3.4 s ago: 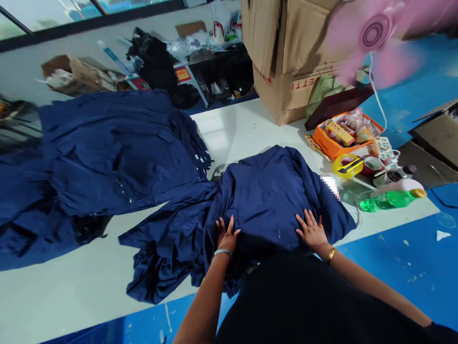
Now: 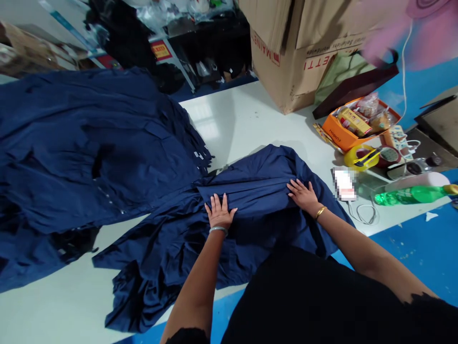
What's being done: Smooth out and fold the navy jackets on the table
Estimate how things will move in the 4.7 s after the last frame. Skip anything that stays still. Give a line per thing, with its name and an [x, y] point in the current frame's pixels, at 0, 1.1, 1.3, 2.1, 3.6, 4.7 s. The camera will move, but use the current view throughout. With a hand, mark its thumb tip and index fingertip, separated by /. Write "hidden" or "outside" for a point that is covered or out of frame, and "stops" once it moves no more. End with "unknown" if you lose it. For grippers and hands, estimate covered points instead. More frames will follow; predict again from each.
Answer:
navy hooded jacket: [265, 210] [270, 210] [268, 219] [264, 220] [268, 208] [277, 214]
left hand: [235, 207]/[223, 195] [302, 223]/[298, 206] [316, 242]/[310, 210] [245, 213]/[251, 203] [252, 197]/[255, 184] [256, 223]/[262, 211]
right hand: [289, 193]/[284, 186] [371, 193]/[363, 192] [342, 195]/[332, 190] [302, 198]/[302, 185] [280, 194]/[273, 194] [281, 207]/[271, 205]

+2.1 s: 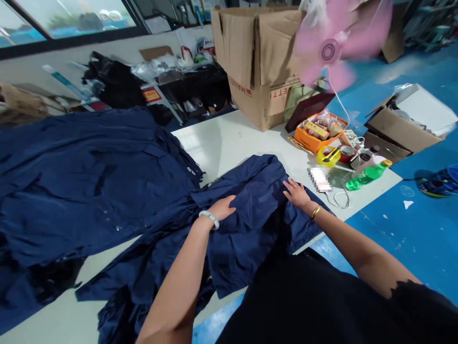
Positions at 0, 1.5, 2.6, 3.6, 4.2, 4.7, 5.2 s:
navy hooded jacket: [254, 215] [256, 202] [266, 210] [255, 201] [256, 203] [255, 195] [249, 187]
left hand: [235, 208]/[241, 200] [241, 198]/[243, 187] [248, 223]/[253, 212] [225, 204]/[213, 186] [225, 203]/[216, 196] [222, 202]/[219, 200] [168, 228]/[179, 218]
right hand: [284, 192]/[283, 182] [266, 191]/[259, 192] [269, 204]/[260, 204] [270, 170]/[271, 155] [271, 177]/[273, 174] [282, 162]/[282, 160] [277, 154]/[280, 149]

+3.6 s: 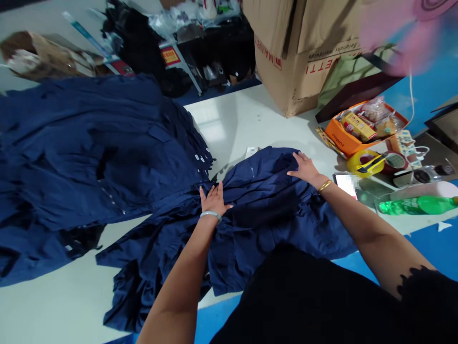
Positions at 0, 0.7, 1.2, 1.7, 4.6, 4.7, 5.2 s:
navy hooded jacket: [265, 205] [265, 207] [265, 205] [261, 213] [89, 161] stops
navy hooded jacket: [150, 258] [150, 258] [150, 258] [150, 258] [150, 258] [150, 258] [181, 248]
left hand: [231, 203]/[221, 181] [231, 201]/[223, 191] [227, 208]/[225, 203] [151, 263]/[167, 248] [104, 218]/[105, 205] [123, 238]/[124, 224] [180, 264]/[172, 242]
right hand: [288, 172]/[293, 154] [288, 179]/[290, 176] [308, 174]/[307, 168] [308, 176]/[313, 165] [165, 157]/[167, 151] [198, 190]/[203, 187] [227, 213]/[231, 213]

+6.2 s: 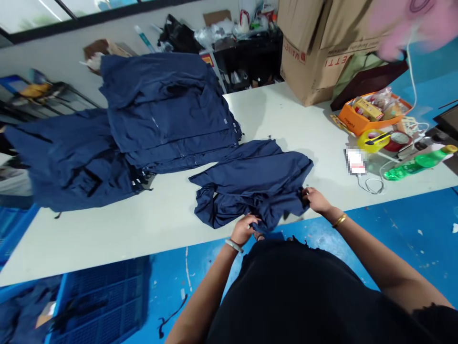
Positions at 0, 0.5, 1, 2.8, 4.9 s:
navy hooded jacket: [258, 183] [265, 190] [264, 185] [318, 188] hidden
left hand: [254, 226]/[258, 225] [247, 231]/[257, 218] [248, 203]/[250, 201] [257, 122]/[257, 94] unknown
right hand: [306, 202]/[302, 205] [312, 196]/[300, 195] [310, 188]/[301, 187] [352, 131]/[342, 116] unknown

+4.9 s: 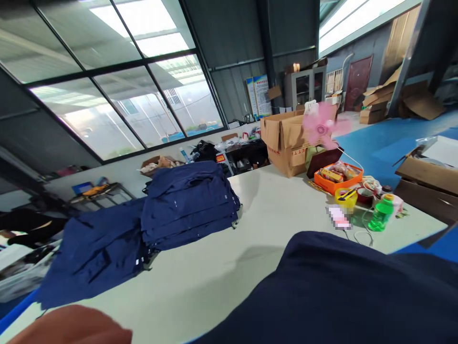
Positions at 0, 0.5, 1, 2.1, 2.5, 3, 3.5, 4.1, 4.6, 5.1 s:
navy hooded jacket: hidden hidden [280, 240] [276, 229] [273, 231] [273, 227] [278, 234] [284, 239] [279, 242] [275, 238]

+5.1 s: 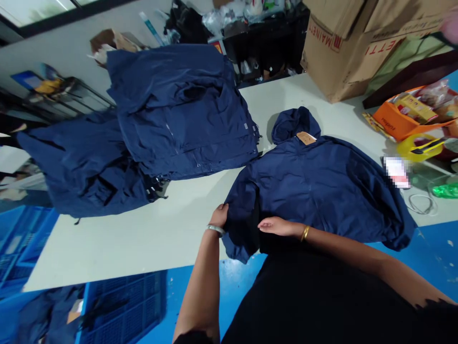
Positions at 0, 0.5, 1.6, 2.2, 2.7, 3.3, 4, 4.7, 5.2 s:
navy hooded jacket: [315, 191] [317, 182] [320, 180] [320, 178] [317, 185] [315, 178] [313, 178] [313, 176] [325, 169]
left hand: [232, 201]/[232, 203] [267, 182]/[274, 181] [263, 148]/[260, 143] [282, 173]/[271, 161] [283, 186]/[273, 174] [261, 188]/[260, 189] [272, 187]/[265, 177] [298, 174]/[292, 165] [319, 173]/[315, 164]
right hand: [257, 230]/[256, 229] [309, 198]/[308, 204] [362, 184]/[349, 190] [347, 160]/[347, 153] [325, 174]/[326, 166] [257, 156]/[261, 156] [291, 172]/[289, 162] [391, 181]/[392, 175] [428, 170]/[421, 173]

